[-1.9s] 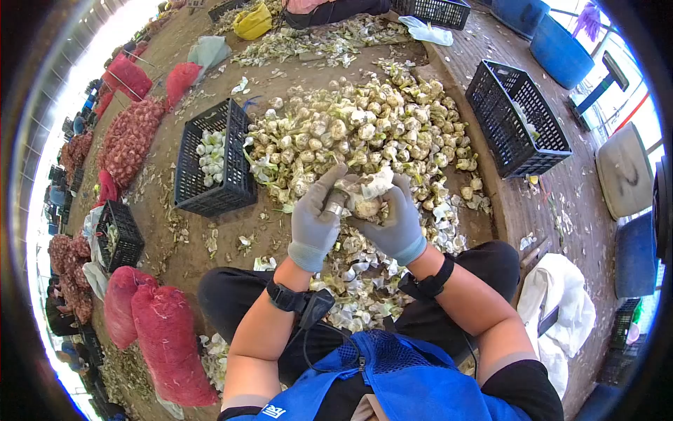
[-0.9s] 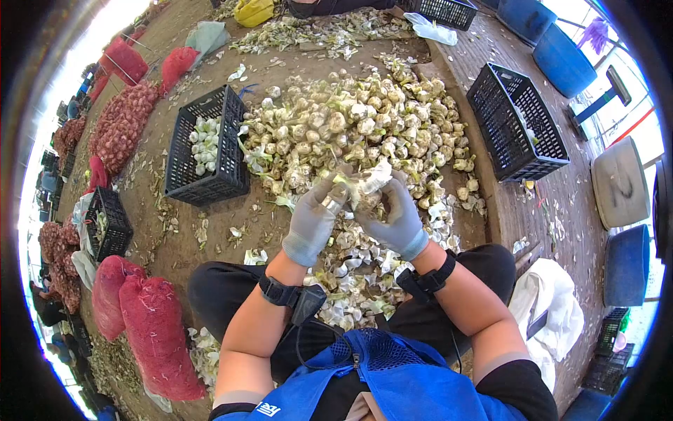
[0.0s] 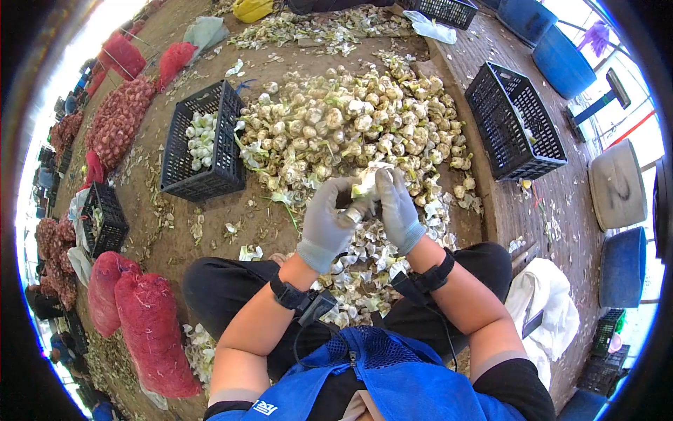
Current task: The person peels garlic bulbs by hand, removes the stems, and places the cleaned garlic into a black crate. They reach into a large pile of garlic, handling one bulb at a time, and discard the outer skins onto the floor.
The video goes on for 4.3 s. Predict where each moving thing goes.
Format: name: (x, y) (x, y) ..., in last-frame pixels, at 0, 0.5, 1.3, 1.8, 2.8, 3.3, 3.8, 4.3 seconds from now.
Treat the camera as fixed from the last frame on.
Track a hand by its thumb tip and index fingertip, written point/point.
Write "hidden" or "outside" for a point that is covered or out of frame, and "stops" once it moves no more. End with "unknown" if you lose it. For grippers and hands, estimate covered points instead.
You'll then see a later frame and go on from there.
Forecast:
garlic bulb: (372, 183) (377, 200) (353, 179) (354, 179) (332, 175) (350, 180) (345, 175) (342, 180)
small peeling knife: hidden hidden hidden hidden (409, 167) (375, 182) (401, 167) hidden
left hand: (363, 207)/(359, 186) (334, 192)/(348, 183) (350, 211)/(348, 192) (338, 208)/(349, 192) (309, 184)/(321, 172) (326, 188)/(327, 184) (321, 186)/(322, 185) (321, 190)/(327, 179)
right hand: (379, 173)/(374, 173) (389, 166)/(359, 178) (363, 187)/(364, 172) (366, 194)/(371, 190) (404, 170)/(409, 170) (364, 196)/(379, 180) (393, 166)/(400, 168) (397, 172)/(404, 172)

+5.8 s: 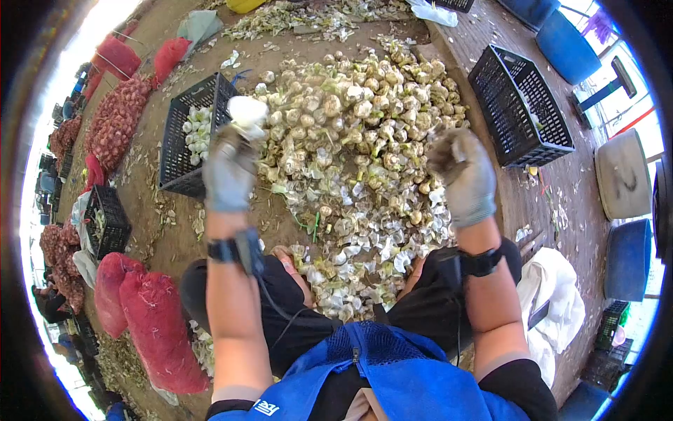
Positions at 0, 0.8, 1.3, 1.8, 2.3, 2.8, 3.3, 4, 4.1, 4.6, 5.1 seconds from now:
garlic bulb: hidden hidden hidden hidden (408, 165) (379, 161) (365, 172) (383, 168) (390, 177) (383, 191) (371, 201)
small peeling knife: hidden (499, 160) (513, 170) (497, 182) hidden hidden hidden hidden hidden hidden hidden
left hand: (232, 134)/(233, 120) (375, 272)/(386, 264) (378, 286)/(393, 281) (433, 225)/(440, 220) (403, 170)/(403, 155) (337, 140)/(359, 132) (344, 162)/(344, 137) (356, 185)/(366, 168) (361, 189)/(376, 175) (344, 198)/(363, 176) (358, 182)/(354, 168)
right hand: (467, 134)/(448, 136) (513, 149)/(495, 138) (525, 153)/(510, 138) (529, 151)/(512, 157) (437, 175)/(452, 149) (366, 184)/(391, 146) (349, 200)/(381, 156) (404, 144)/(378, 153) (401, 141)/(376, 158) (386, 161)/(378, 151) (376, 169)/(368, 151)

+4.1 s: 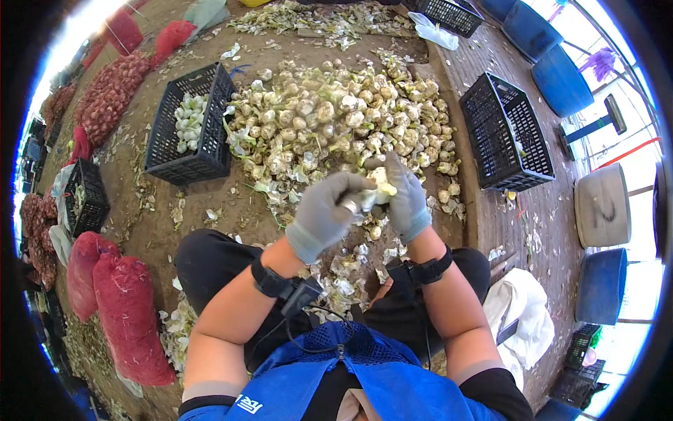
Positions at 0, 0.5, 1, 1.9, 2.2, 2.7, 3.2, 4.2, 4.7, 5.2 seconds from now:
garlic bulb: (380, 186) (371, 199) (360, 207) (353, 158) (354, 164) (352, 165) (357, 171) (351, 169) stops
small peeling knife: hidden hidden hidden (389, 181) (381, 178) (369, 172) (370, 174) (371, 178) (372, 180) (373, 183)
left hand: (352, 195)/(367, 183) (334, 201)/(355, 182) (349, 187)/(347, 175) (338, 173)/(332, 164) (338, 183)/(335, 175) (338, 184)/(333, 176) stops
right hand: (395, 154)/(368, 167) (379, 171)/(370, 161) (369, 177)/(362, 160) (395, 169)/(382, 149) (365, 176)/(368, 171) (370, 176)/(368, 176) (369, 175)/(367, 168) (364, 186)/(364, 172) (360, 186)/(360, 171) (365, 186)/(364, 168)

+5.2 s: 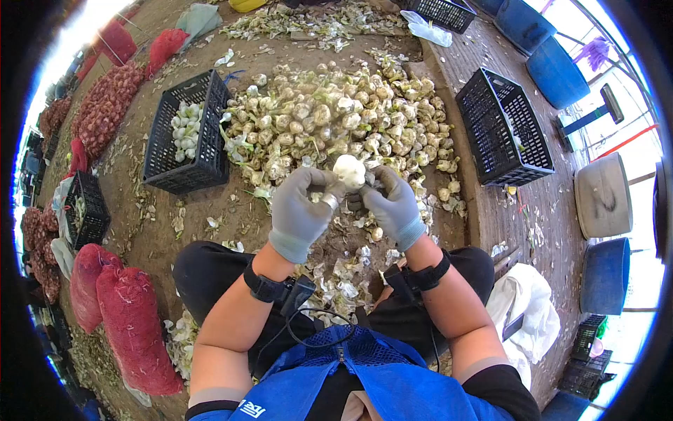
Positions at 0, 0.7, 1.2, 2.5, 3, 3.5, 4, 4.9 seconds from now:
garlic bulb: (349, 172) (355, 195) (345, 176) hidden hidden hidden hidden hidden
large garlic bulb with green stem: hidden hidden hidden hidden (318, 173) (368, 164) (344, 197) (344, 259)
small peeling knife: (372, 186) (377, 178) (380, 170) hidden hidden hidden hidden hidden
left hand: (337, 187)/(329, 182) (331, 189)/(336, 185) (327, 176)/(341, 167) (309, 167)/(297, 155) (324, 174)/(314, 170) (345, 149)/(348, 137) (317, 177)/(310, 144) (323, 253)/(334, 244)
right hand: (364, 189)/(363, 171) (356, 211)/(356, 187) (382, 172)/(375, 159) (403, 168)/(393, 162) (392, 178)/(384, 173) (357, 177)/(375, 148) (334, 215)/(358, 171) (353, 225)/(340, 220)

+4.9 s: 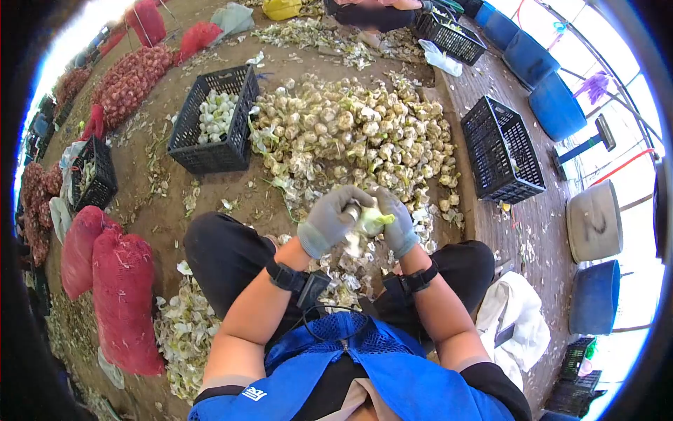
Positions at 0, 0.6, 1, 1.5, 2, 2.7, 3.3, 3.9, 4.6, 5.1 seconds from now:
large garlic bulb with green stem: (370, 220) (384, 199) (372, 192) (373, 190) (368, 186) (374, 183) (376, 179) (354, 190) (513, 131) hidden
left hand: (355, 211)/(366, 202) (329, 202)/(333, 179) (367, 207)/(369, 189) (362, 209)/(368, 189) (362, 205)/(364, 187) (362, 200)/(363, 190) (366, 205)/(361, 195) (338, 200)/(351, 184) (369, 265)/(387, 251) (358, 257)/(370, 239)
right hand: (381, 192)/(367, 191) (404, 189)/(392, 186) (378, 207)/(378, 192) (381, 207)/(384, 187) (379, 206)/(391, 195) (385, 200)/(388, 201) (379, 201)/(386, 200) (390, 213)/(405, 172) (485, 149)/(479, 153) (376, 182)/(386, 171)

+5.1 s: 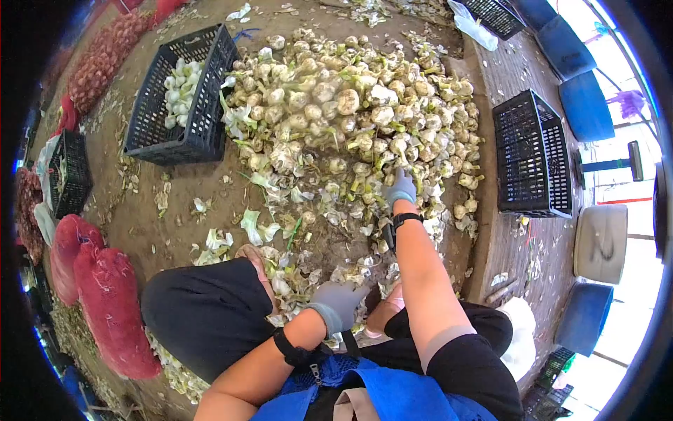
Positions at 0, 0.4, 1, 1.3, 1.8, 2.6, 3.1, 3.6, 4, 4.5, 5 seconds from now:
garlic bulb with long stem: hidden (386, 224) (384, 292) (386, 299) (391, 292) (393, 274) (382, 271) (386, 290) (386, 290) (386, 314) (402, 275)
left hand: (351, 313)/(368, 288) (359, 266)/(341, 229) (353, 275)/(361, 264) (361, 286)/(373, 274) (346, 294)/(366, 279) (350, 288)/(357, 257) (354, 278)/(362, 267) (353, 279)/(371, 261) (358, 277)/(365, 251) (340, 289)/(359, 277) (381, 310)/(383, 272)
right hand: (383, 188)/(397, 172) (384, 234)/(390, 208) (370, 303)/(395, 281) (381, 308)/(379, 314) (400, 304)/(397, 270) (415, 272)/(406, 248) (424, 273)/(408, 255) (378, 298)/(387, 285) (381, 300)/(388, 294) (407, 302)/(377, 272) (402, 289)/(424, 245)

